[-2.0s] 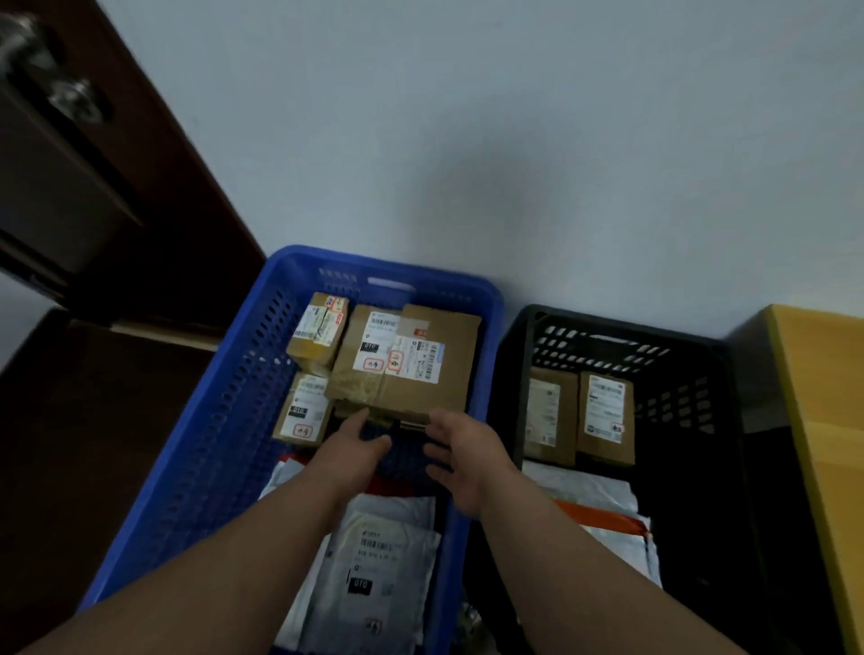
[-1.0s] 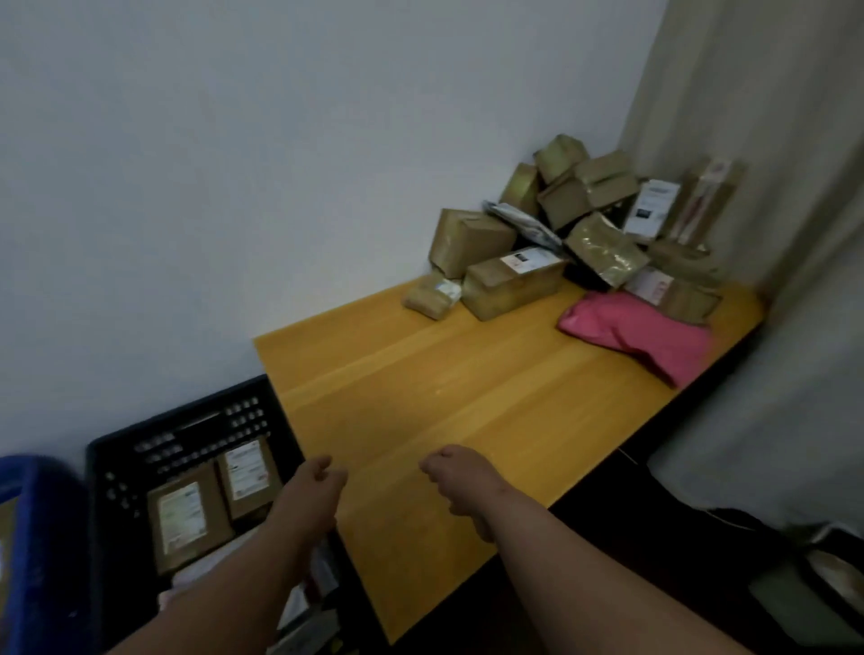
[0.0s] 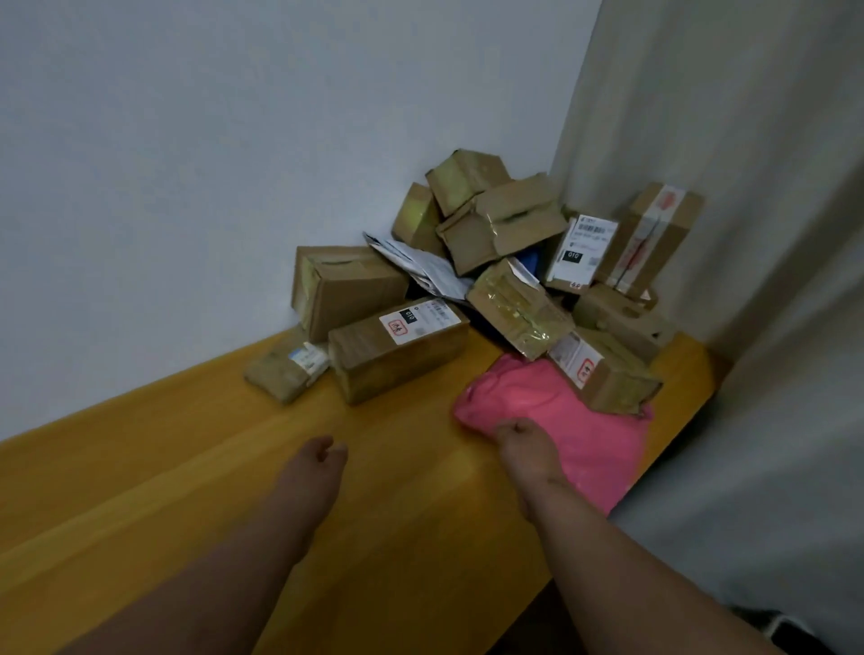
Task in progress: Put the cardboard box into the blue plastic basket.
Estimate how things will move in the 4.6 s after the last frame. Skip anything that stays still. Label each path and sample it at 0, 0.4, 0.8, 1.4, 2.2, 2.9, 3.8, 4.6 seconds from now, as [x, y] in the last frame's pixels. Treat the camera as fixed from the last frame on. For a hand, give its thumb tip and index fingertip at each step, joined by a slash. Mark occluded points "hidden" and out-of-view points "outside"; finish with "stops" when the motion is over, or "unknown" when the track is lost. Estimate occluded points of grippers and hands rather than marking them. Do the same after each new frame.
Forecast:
small cardboard box with white label and red-outlined sticker: [603, 370] [602, 362] [601, 365] [621, 350] [260, 419] outside outside outside
left hand: [338, 437]/[327, 433] [502, 381]/[487, 381] [547, 374]/[526, 374] [573, 370]/[559, 371] [245, 476]/[230, 446] outside unknown
right hand: [499, 425]/[490, 432] [605, 357]/[650, 347] [604, 369]/[629, 353] [662, 366]/[632, 363] [303, 487]/[282, 458] outside unknown

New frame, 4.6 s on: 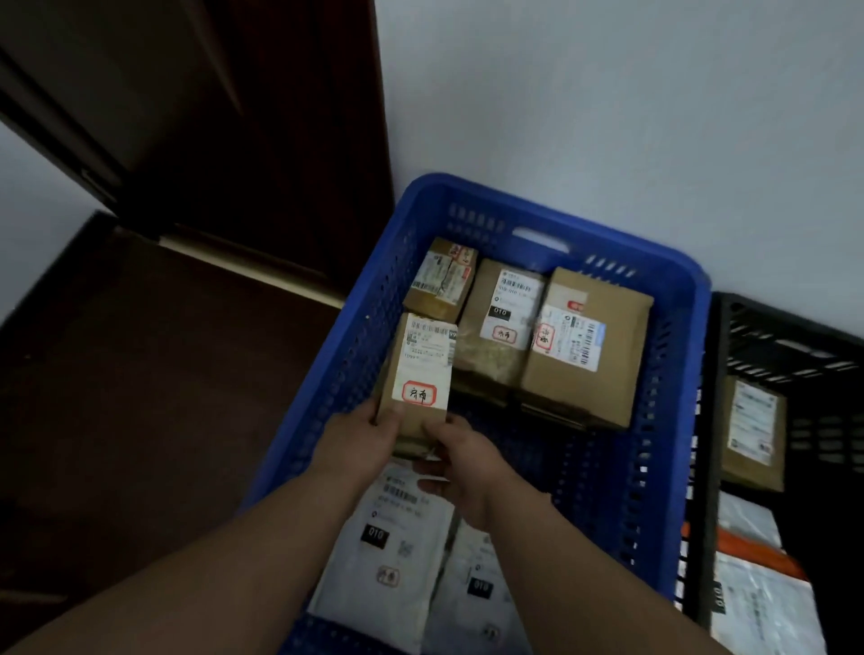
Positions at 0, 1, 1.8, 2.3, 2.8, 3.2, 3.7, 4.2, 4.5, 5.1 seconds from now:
small cardboard box with white label and red-outlined sticker: [419, 378] [403, 360] stops
left hand: [397, 397]/[391, 388] [387, 411]/[384, 376] [570, 462]/[519, 412] outside outside outside outside outside outside outside
right hand: [423, 423]/[418, 414] [398, 395]/[407, 376] [600, 455]/[586, 439] outside outside outside outside outside outside outside

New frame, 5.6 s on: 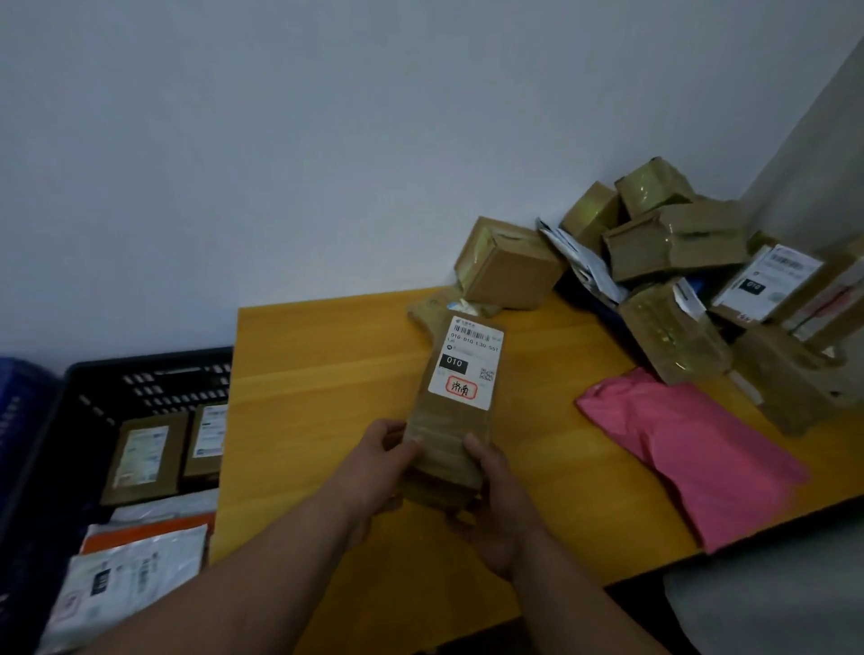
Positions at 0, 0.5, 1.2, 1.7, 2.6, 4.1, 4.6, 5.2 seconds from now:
long cardboard box with 010 label: [455, 409] [361, 404] outside outside outside outside outside hidden
left hand: [418, 434]/[413, 424] [322, 448]/[315, 428] outside outside outside outside outside [238, 515]/[240, 468]
right hand: [460, 439]/[457, 435] [364, 453]/[366, 434] outside outside outside outside outside [319, 523]/[355, 509]

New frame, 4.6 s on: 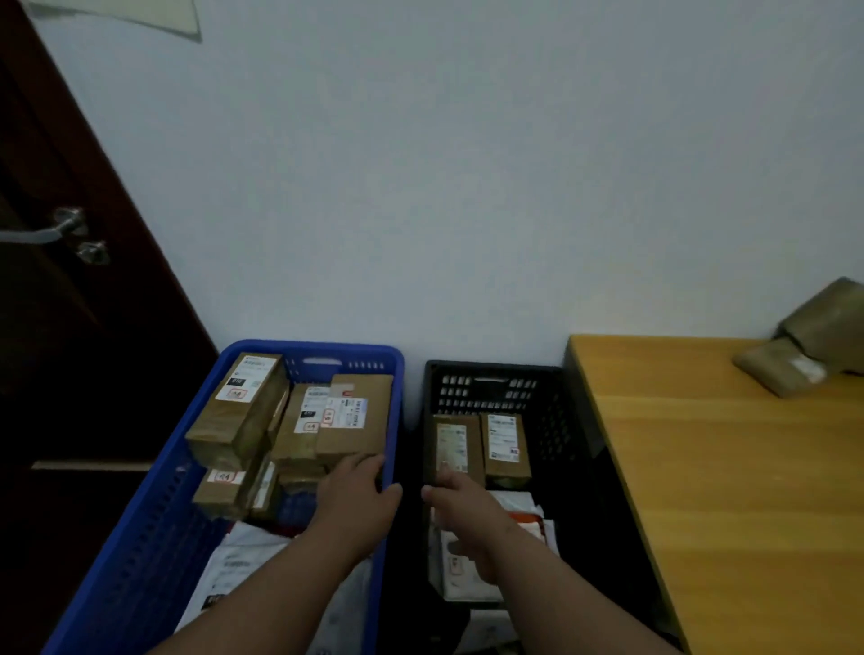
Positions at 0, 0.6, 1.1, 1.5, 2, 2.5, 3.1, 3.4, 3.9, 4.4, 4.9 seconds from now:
left hand: [396, 478]/[383, 453] [845, 520]/[789, 478] outside outside outside outside outside outside outside outside outside
right hand: [421, 485]/[432, 475] outside outside outside outside outside outside outside outside outside outside

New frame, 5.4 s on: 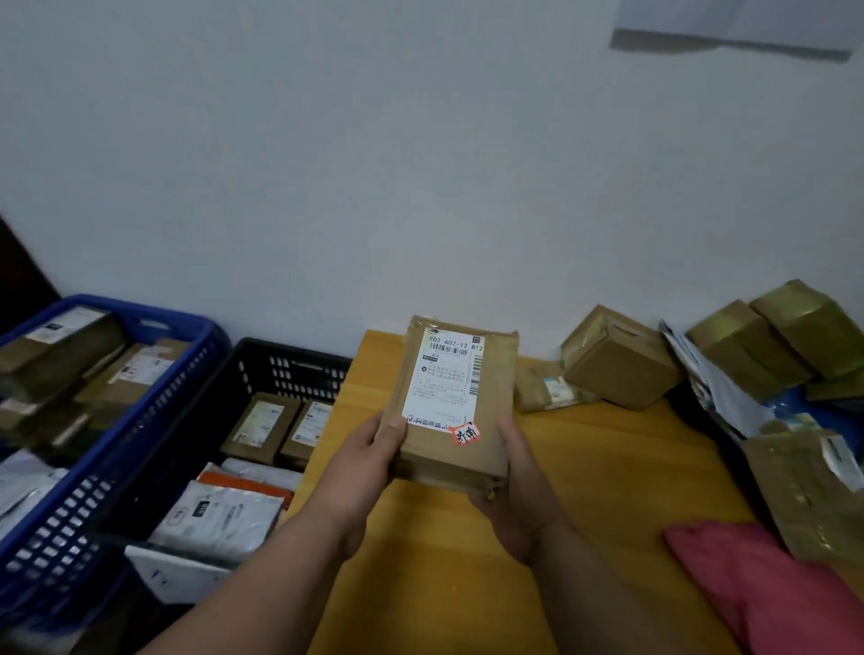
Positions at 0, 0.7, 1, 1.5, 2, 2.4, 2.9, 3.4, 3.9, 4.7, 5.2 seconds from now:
wide cardboard box with white label and tilted red sticker: [451, 404] [127, 422] [72, 423] [20, 384] [23, 348] [54, 335] [84, 333] [86, 335] [82, 333] [86, 311] [115, 326]
left hand: [400, 414]/[408, 404] [49, 437]/[61, 441] [1, 429]/[9, 439] outside outside [11, 351]/[24, 338] [45, 343]/[54, 343] [51, 354]/[76, 329] [65, 349]/[74, 327] [73, 316]/[84, 303] [104, 347]/[122, 330]
right hand: [493, 416]/[467, 418] [157, 424]/[163, 450] [82, 432]/[122, 448] [44, 382]/[78, 409] [40, 381]/[68, 383] [89, 370]/[104, 365] [105, 363]/[112, 362] [99, 362]/[120, 346] [94, 358]/[120, 342] [119, 339]/[142, 335] [123, 359]/[150, 341]

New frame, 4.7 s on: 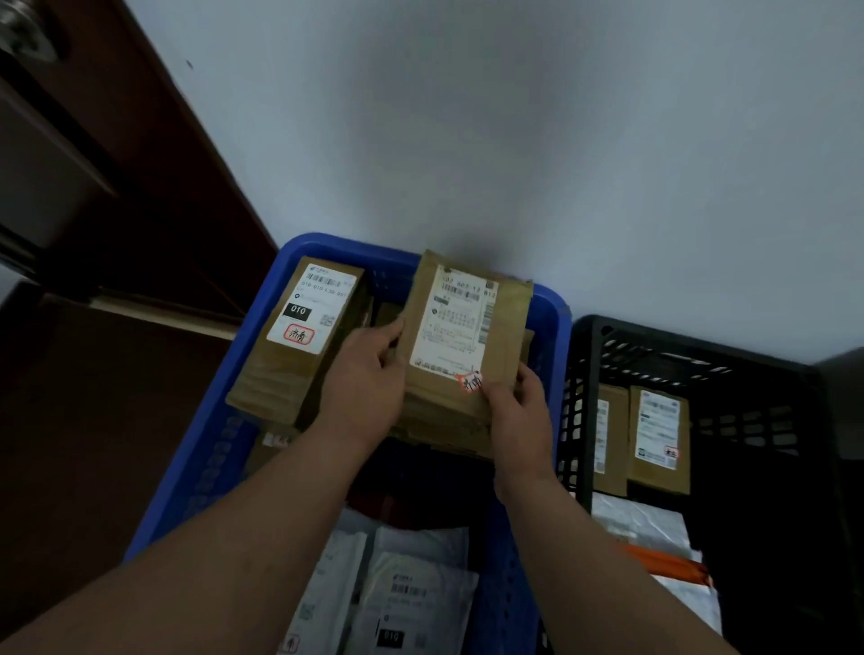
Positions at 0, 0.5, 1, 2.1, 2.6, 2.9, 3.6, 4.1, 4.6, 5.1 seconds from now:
wide cardboard box with white label and tilted red sticker: [459, 344] [499, 361] [505, 352] outside hidden hidden hidden hidden hidden hidden
left hand: [411, 339]/[423, 308] [444, 378]/[450, 334] [462, 385]/[462, 330] outside outside outside outside outside outside outside
right hand: [485, 375]/[502, 353] [492, 407]/[521, 366] [490, 419]/[528, 349] outside outside outside outside outside outside outside

